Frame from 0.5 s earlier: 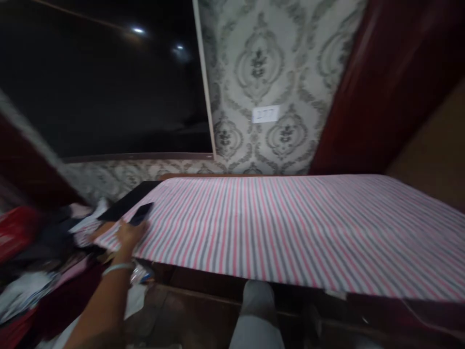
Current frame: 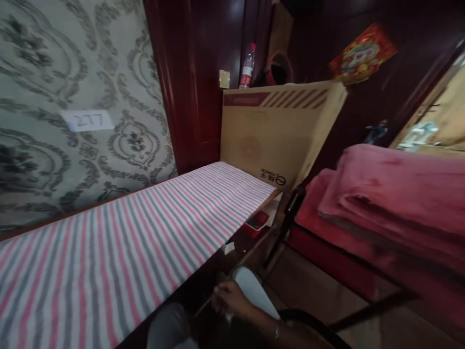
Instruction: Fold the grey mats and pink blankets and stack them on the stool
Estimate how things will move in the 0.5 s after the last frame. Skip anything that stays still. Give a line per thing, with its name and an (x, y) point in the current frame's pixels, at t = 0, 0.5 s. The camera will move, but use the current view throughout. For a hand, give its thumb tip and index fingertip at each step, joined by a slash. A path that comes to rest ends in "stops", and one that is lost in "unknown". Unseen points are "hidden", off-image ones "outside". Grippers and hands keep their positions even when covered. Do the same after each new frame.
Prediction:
right hand: (209, 286)/(213, 303) (203, 236)/(184, 246)

